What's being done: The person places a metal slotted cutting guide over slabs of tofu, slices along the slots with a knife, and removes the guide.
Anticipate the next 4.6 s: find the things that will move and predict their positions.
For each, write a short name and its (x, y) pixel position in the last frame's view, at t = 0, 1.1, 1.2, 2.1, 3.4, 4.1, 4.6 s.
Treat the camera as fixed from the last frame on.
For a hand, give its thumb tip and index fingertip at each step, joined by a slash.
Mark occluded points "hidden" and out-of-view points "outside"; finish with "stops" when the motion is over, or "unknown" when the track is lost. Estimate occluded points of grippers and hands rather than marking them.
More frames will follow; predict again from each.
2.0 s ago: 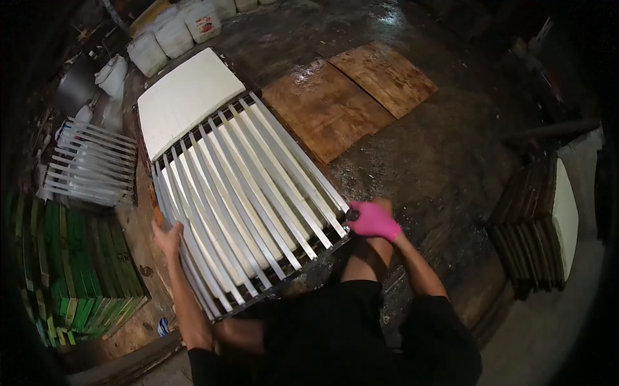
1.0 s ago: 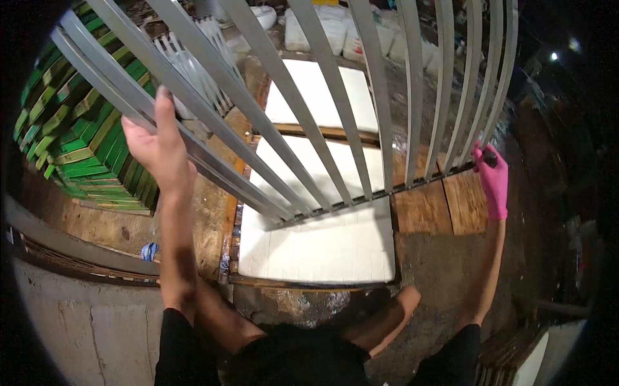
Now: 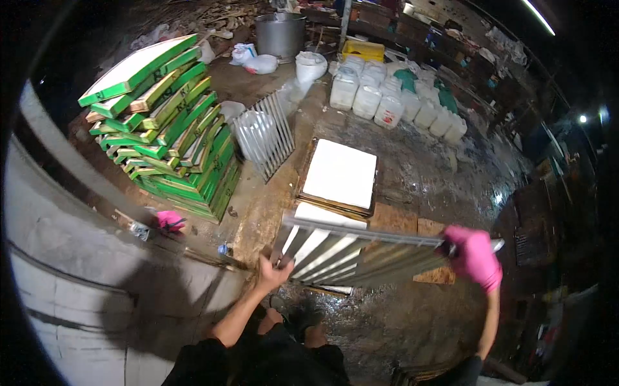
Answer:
metal slotted cutting guide: (358, 256) (234, 264) (240, 258) (235, 283) stops
black-handled knife: (448, 249) (356, 316) (356, 336) hidden hidden outside outside
left hand: (291, 260)/(276, 257) (216, 295)/(213, 292) (224, 287)/(221, 285) (260, 295)/(260, 294) (438, 298)/(434, 297) (478, 358)/(478, 359) outside/(462, 383)
right hand: (443, 256)/(439, 241) (348, 315)/(347, 309) (347, 334)/(347, 332) outside outside outside outside

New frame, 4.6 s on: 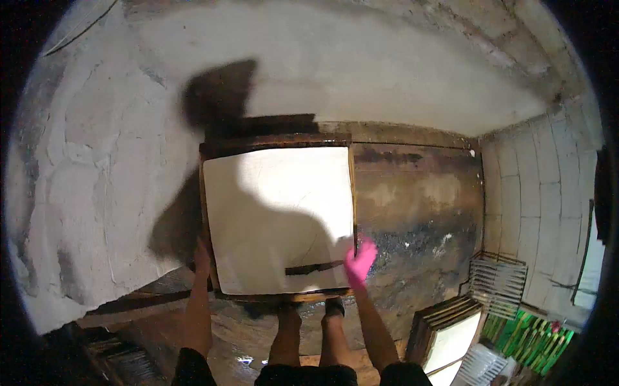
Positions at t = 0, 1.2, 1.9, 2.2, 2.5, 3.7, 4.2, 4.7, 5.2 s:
black-handled knife: (314, 267) outside outside outside (435, 377) (432, 361) (437, 364) (434, 359) (431, 359)
wooden tray with tofu slab: (279, 220) (483, 360) outside (477, 370) (464, 356) (456, 342) (453, 356) (451, 354) (450, 347)
left hand: (206, 242)/(203, 243) (514, 322)/(499, 311) (499, 350)/(490, 355) (489, 334)/(481, 339) (472, 321)/(466, 326) (467, 313)/(460, 314) (481, 338)/(482, 333) (468, 350)/(469, 343) (480, 331)/(479, 324)
right hand: (343, 248)/(350, 238) outside outside outside (445, 384)/(435, 384) (443, 366)/(435, 364) (418, 376)/(414, 373) (417, 374)/(411, 371) (427, 353)/(426, 343)

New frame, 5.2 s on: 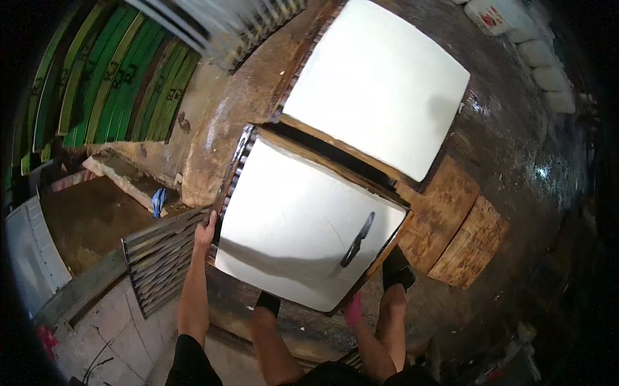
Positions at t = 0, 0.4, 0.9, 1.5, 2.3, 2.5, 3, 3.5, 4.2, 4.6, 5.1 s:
wooden tray with tofu slab: (305, 224) (299, 221) (298, 235) stops
left hand: (214, 211)/(215, 215) (208, 234)/(208, 240) (279, 352)/(276, 346) outside outside/(426, 381) outside outside/(401, 384) outside outside outside unknown
right hand: (360, 287)/(348, 282) (351, 289)/(348, 285) (407, 276)/(396, 266) (391, 342)/(385, 329) outside outside outside outside outside unknown

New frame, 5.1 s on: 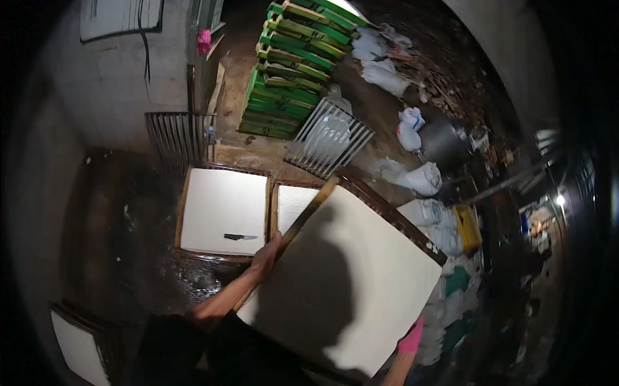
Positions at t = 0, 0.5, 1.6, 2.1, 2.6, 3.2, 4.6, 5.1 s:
black-handled knife: (240, 236) (240, 236) (240, 236) (240, 236) (240, 236) (240, 236) (238, 250) (332, 333)
wooden tray with tofu slab: (340, 280) (360, 227) (316, 217) (317, 218) (317, 224) (321, 232) (313, 223) (313, 223)
left hand: (276, 234)/(279, 242) (307, 210)/(305, 222) (270, 215)/(268, 224) (275, 234)/(272, 239) (282, 266)/(277, 261) (274, 266)/(271, 263) (243, 242)/(242, 248) (342, 336)/(331, 333)
right hand: (420, 316)/(411, 307) (411, 243)/(403, 242) (350, 218)/(343, 223) (353, 234)/(349, 234) (347, 270)/(351, 260) (349, 267)/(351, 260) (341, 306)/(343, 301) (330, 334)/(336, 327)

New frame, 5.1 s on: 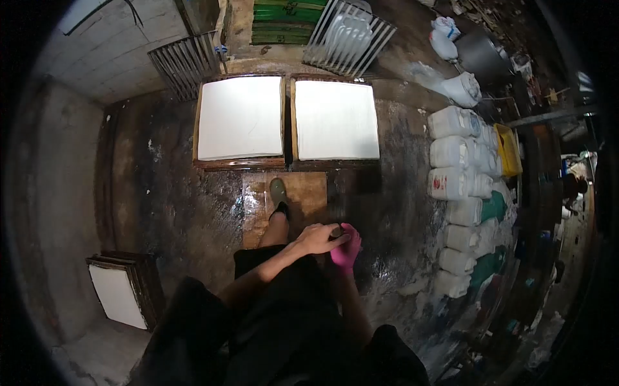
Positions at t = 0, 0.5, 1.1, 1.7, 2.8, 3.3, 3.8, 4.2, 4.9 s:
metal slotted cutting guide: (188, 66) (188, 66) (188, 66) (188, 66) (197, 67) (159, 36) (112, 45) (128, 71) (226, 79)
black-handled knife: (337, 233) (320, 318) (262, 284) (234, 212) hidden (154, 193) (148, 140) (137, 185) (276, 81)
left hand: (344, 234)/(335, 231) (188, 271)/(189, 276) (166, 306)/(169, 312) (133, 186)/(135, 186) (164, 59)/(166, 59) (115, 41)/(116, 38) unknown
right hand: (334, 233)/(342, 225) (311, 319)/(319, 320) (249, 288)/(257, 280) (220, 214)/(228, 220) (111, 210)/(110, 219) (148, 183)/(160, 186) (130, 127)/(143, 106) (115, 159)/(120, 156) (253, 73)/(260, 73)

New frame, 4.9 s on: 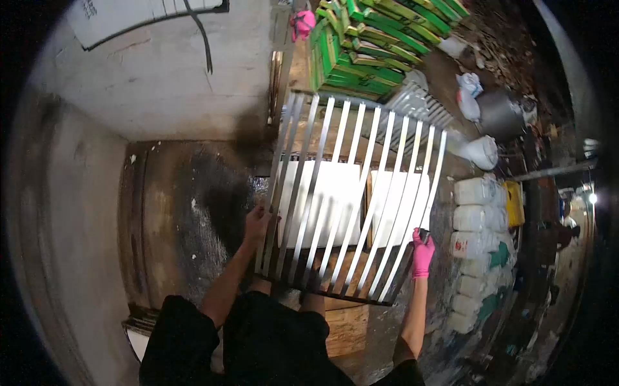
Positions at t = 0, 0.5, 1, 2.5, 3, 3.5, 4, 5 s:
metal slotted cutting guide: (346, 193) (326, 202) (318, 201) (318, 195) (314, 192) (316, 192) stops
black-handled knife: (424, 235) (377, 213) (365, 210) (355, 203) (292, 169) (307, 212) (301, 237) (320, 168)
left hand: (272, 211)/(274, 206) (287, 219)/(282, 213) (283, 218)/(277, 212) (281, 217)/(274, 211) (282, 201)/(277, 194) stops
right hand: (414, 231)/(415, 228) (370, 213)/(372, 212) (361, 208)/(364, 206) (352, 203)/(354, 196) (287, 169)/(290, 163) (303, 214)/(303, 208) (300, 239)/(299, 232) (317, 171)/(318, 167)

